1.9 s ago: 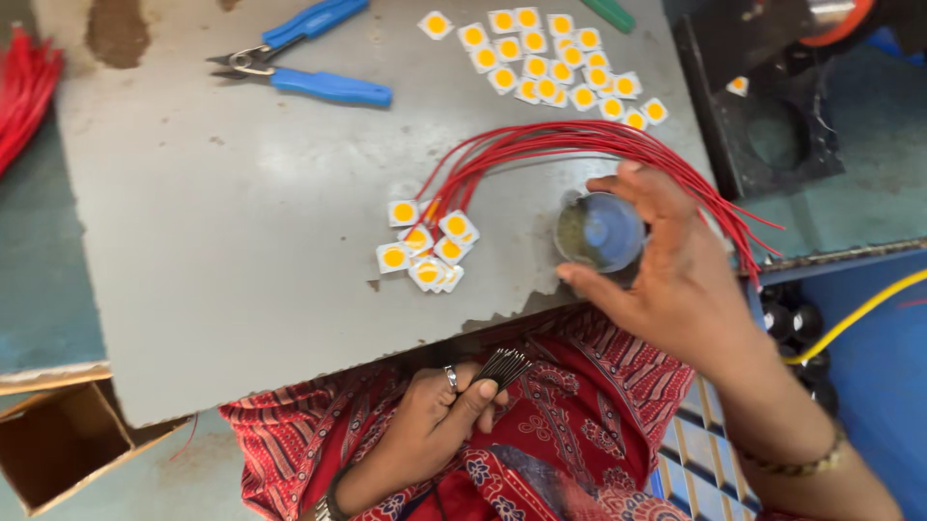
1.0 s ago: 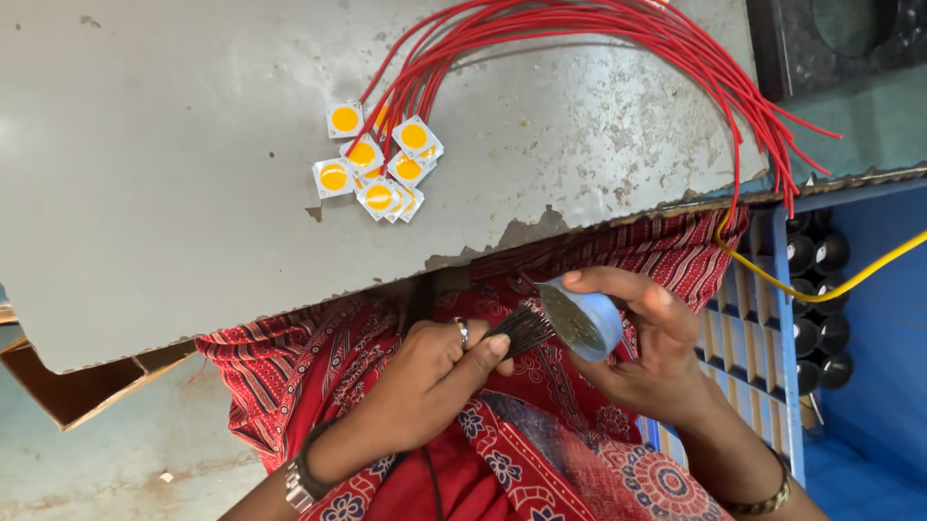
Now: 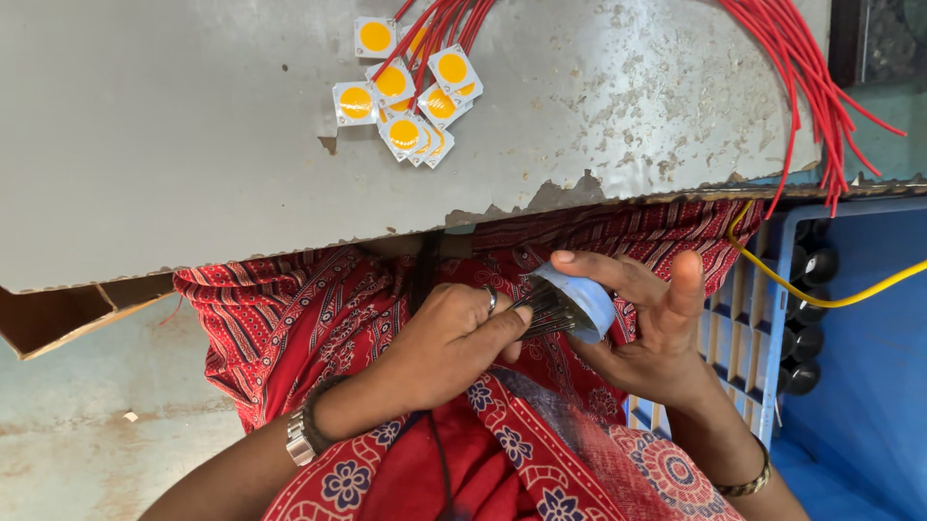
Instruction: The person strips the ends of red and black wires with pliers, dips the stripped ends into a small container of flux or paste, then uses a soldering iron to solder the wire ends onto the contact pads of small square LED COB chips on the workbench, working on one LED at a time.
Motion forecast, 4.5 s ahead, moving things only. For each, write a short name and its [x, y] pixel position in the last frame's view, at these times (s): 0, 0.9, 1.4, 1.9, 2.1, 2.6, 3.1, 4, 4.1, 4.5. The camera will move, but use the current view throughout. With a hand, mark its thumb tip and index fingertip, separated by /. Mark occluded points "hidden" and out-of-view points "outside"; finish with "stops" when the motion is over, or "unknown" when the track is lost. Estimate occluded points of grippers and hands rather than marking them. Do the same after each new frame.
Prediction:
bundle of black wires: [539, 313] [537, 313] [529, 303] [524, 306] [523, 305] [515, 303] [513, 305] [511, 308] [514, 311] [513, 323]
left hand: [525, 314]/[504, 359] [523, 315]/[491, 340] [511, 310]/[496, 310] [507, 310]/[488, 312] [506, 310]/[491, 307] [494, 306]/[477, 313] [494, 308]/[473, 313] [492, 310]/[477, 313] [494, 313]/[475, 317] [496, 325]/[478, 325]
right hand: [565, 319]/[696, 256] [574, 311]/[728, 249] [572, 312]/[729, 249] [564, 312]/[713, 253] [563, 310]/[712, 253] [558, 314]/[710, 257] [546, 315]/[691, 267] [565, 308]/[728, 246] [562, 312]/[724, 249] [553, 322]/[696, 261]

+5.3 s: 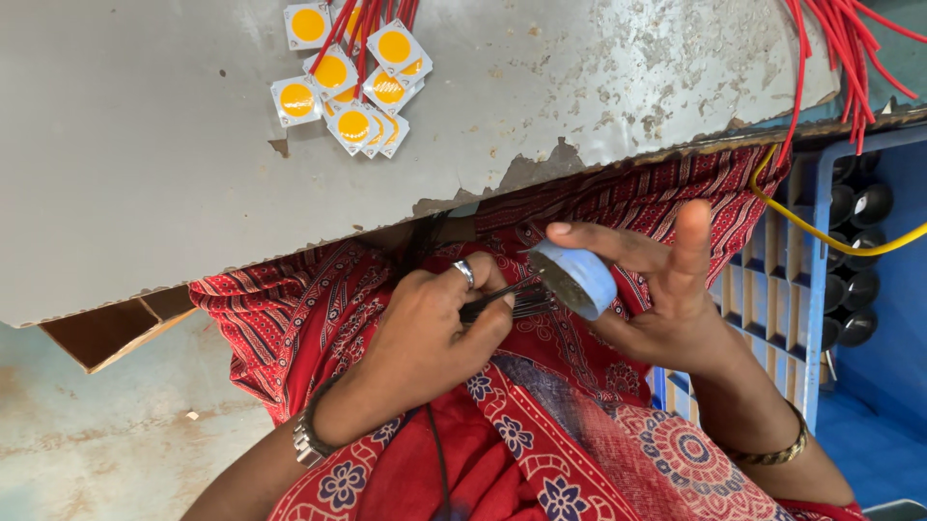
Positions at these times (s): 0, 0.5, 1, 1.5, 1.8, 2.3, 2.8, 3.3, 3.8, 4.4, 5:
small blue cup of flux: [572, 279] [573, 283] [574, 288] [571, 286] [571, 284] [572, 283] [588, 271] [598, 265] [629, 251] [572, 260] [570, 264]
bundle of black wires: [519, 301] [517, 301] [513, 297] [513, 296] [512, 294] [511, 294] [514, 287] [503, 278] [506, 282] [496, 273] [486, 274]
left hand: [504, 303]/[494, 299] [495, 305]/[478, 308] [491, 298]/[481, 303] [493, 302]/[482, 304] [489, 299]/[475, 304] [492, 296]/[471, 306] [496, 297]/[472, 308] [490, 287]/[468, 297] [490, 290]/[468, 296] [486, 275]/[470, 279] [478, 281]/[451, 295]
right hand: [574, 293]/[704, 207] [576, 300]/[726, 211] [573, 306]/[720, 215] [570, 302]/[717, 218] [571, 295]/[714, 221] [574, 292]/[720, 222] [582, 293]/[749, 185] [595, 295]/[761, 163] [618, 289]/[811, 160] [574, 287]/[702, 177] [567, 292]/[705, 185]

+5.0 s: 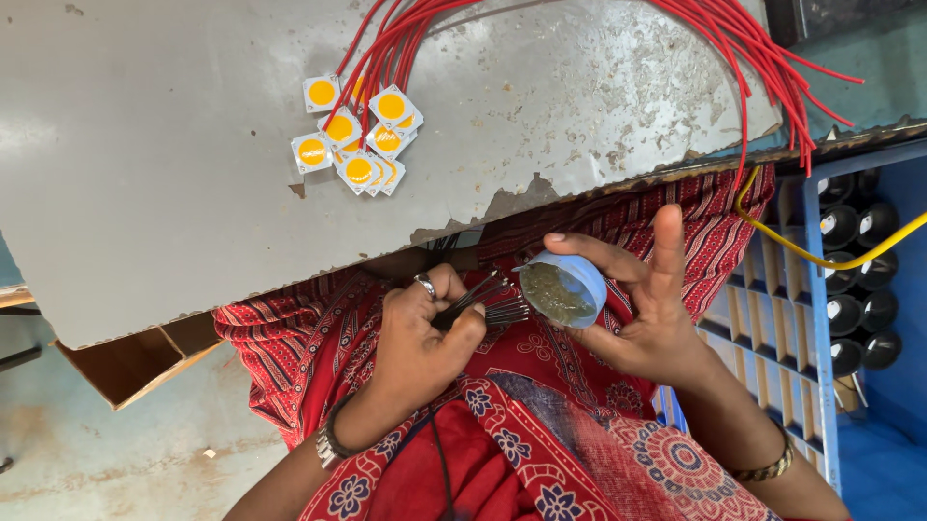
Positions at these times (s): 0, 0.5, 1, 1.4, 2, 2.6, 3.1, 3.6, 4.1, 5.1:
small blue cup of flux: [562, 289] [549, 295] [541, 299] [550, 286] [553, 291] [551, 296] [549, 297] [541, 304] [542, 297] [564, 290]
bundle of black wires: [485, 301] [489, 303] [488, 303] [485, 301] [487, 304] [478, 305] [472, 304] [467, 298] [468, 296] [467, 286]
left hand: [477, 308]/[453, 321] [483, 306]/[458, 323] [483, 305]/[458, 322] [480, 307]/[456, 324] [483, 308]/[460, 329] [473, 312]/[454, 333] [470, 317]/[443, 340] [471, 311]/[449, 333] [474, 307]/[438, 332] [476, 296]/[443, 323]
right hand: [563, 317]/[676, 213] [543, 318]/[655, 237] [537, 319]/[641, 241] [547, 310]/[660, 232] [552, 316]/[670, 224] [547, 315]/[669, 243] [545, 318]/[668, 243] [541, 319]/[648, 264] [542, 312]/[650, 259] [560, 315]/[695, 236]

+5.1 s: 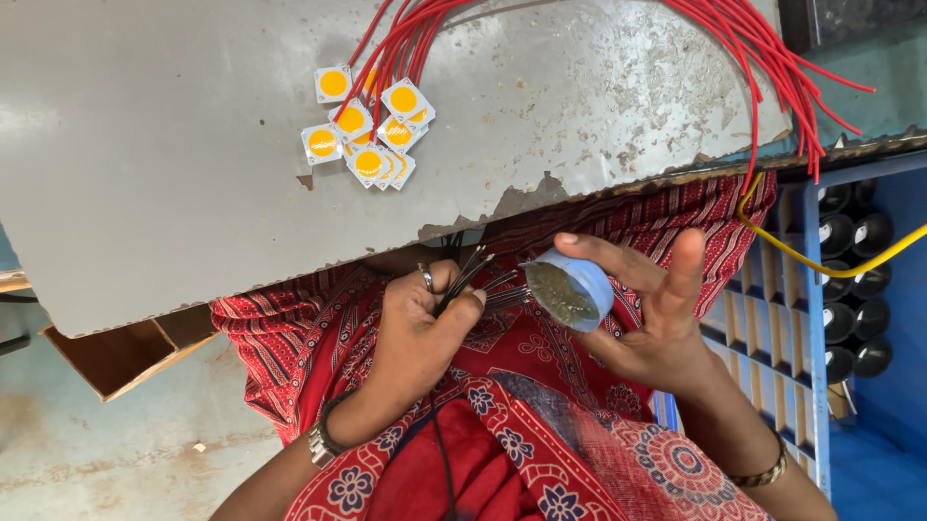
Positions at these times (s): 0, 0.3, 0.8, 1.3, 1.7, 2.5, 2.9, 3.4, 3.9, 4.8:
small blue cup of flux: [568, 289] [570, 283] [576, 270] [566, 265] [562, 273] [546, 289] [550, 286] [549, 292] [547, 293] [575, 275]
bundle of black wires: [469, 284] [470, 285] [482, 303] [474, 289] [471, 290] [467, 289] [469, 289] [470, 289] [469, 287] [469, 277]
left hand: [478, 294]/[445, 320] [478, 298]/[462, 321] [485, 311]/[469, 324] [480, 298]/[472, 307] [477, 299]/[444, 324] [475, 303]/[438, 323] [477, 306]/[432, 323] [479, 307]/[438, 325] [481, 307]/[444, 327] [489, 292]/[472, 317]
right hand: [562, 314]/[702, 238] [565, 308]/[711, 226] [567, 305]/[718, 198] [560, 302]/[696, 194] [559, 305]/[692, 204] [543, 313]/[680, 238] [547, 307]/[680, 239] [547, 310]/[674, 257] [545, 312]/[671, 255] [566, 299]/[721, 230]

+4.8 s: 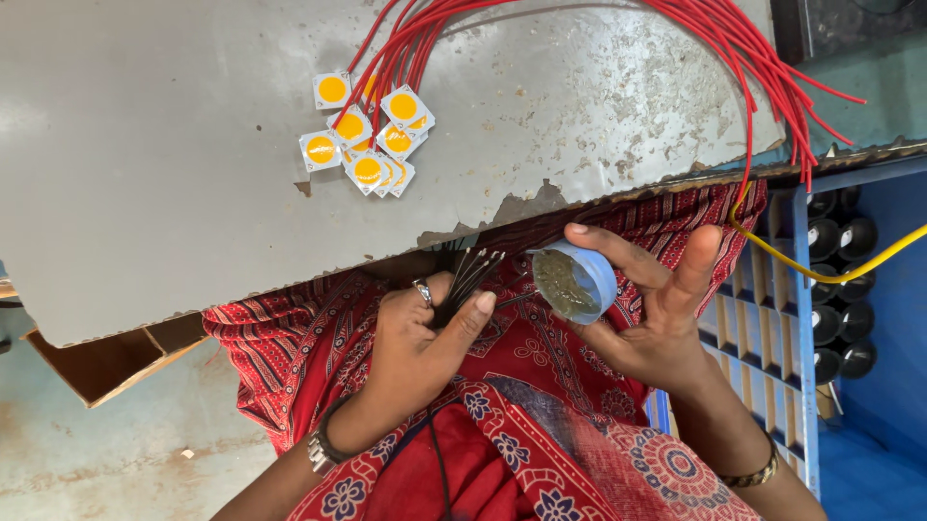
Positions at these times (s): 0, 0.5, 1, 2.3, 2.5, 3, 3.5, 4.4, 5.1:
small blue cup of flux: [572, 281] [558, 294] [560, 290] [554, 286] [550, 289] [557, 287] [560, 284] [563, 289] [572, 289]
left hand: [486, 298]/[469, 323] [483, 304]/[438, 331] [479, 305]/[444, 332] [483, 298]/[441, 329] [483, 297]/[439, 327] [479, 304]/[458, 324] [477, 312]/[470, 320] stops
right hand: [563, 305]/[719, 238] [554, 316]/[697, 248] [561, 312]/[697, 248] [557, 310]/[694, 237] [554, 311]/[681, 242] [561, 306]/[691, 245] [562, 305]/[694, 241] [561, 309]/[698, 248] [569, 310]/[721, 235]

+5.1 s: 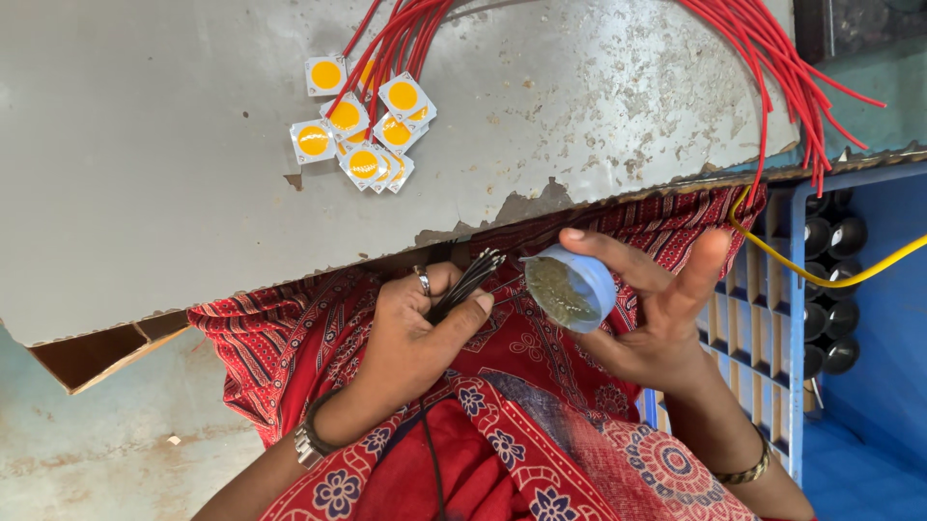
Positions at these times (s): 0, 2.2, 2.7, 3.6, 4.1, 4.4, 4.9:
small blue cup of flux: [569, 289] outside outside stops
bundle of black wires: [466, 284] [143, 126] [220, 102] [279, 114] [288, 114] [205, 141] [235, 118]
square LED chip with a red wire: [326, 74] [326, 74] [326, 74] [312, 50] [325, 65] [305, 85] [315, 70]
left hand: [483, 301]/[468, 321] [179, 109]/[148, 133] [270, 104]/[215, 135] [300, 123]/[312, 56] [299, 148]/[310, 73] [271, 133]/[258, 115] [275, 125]/[274, 90]
right hand: [563, 308]/[725, 241] outside [383, 146]/[356, 62] [383, 166]/[358, 74] [825, 44]/outside outside unknown

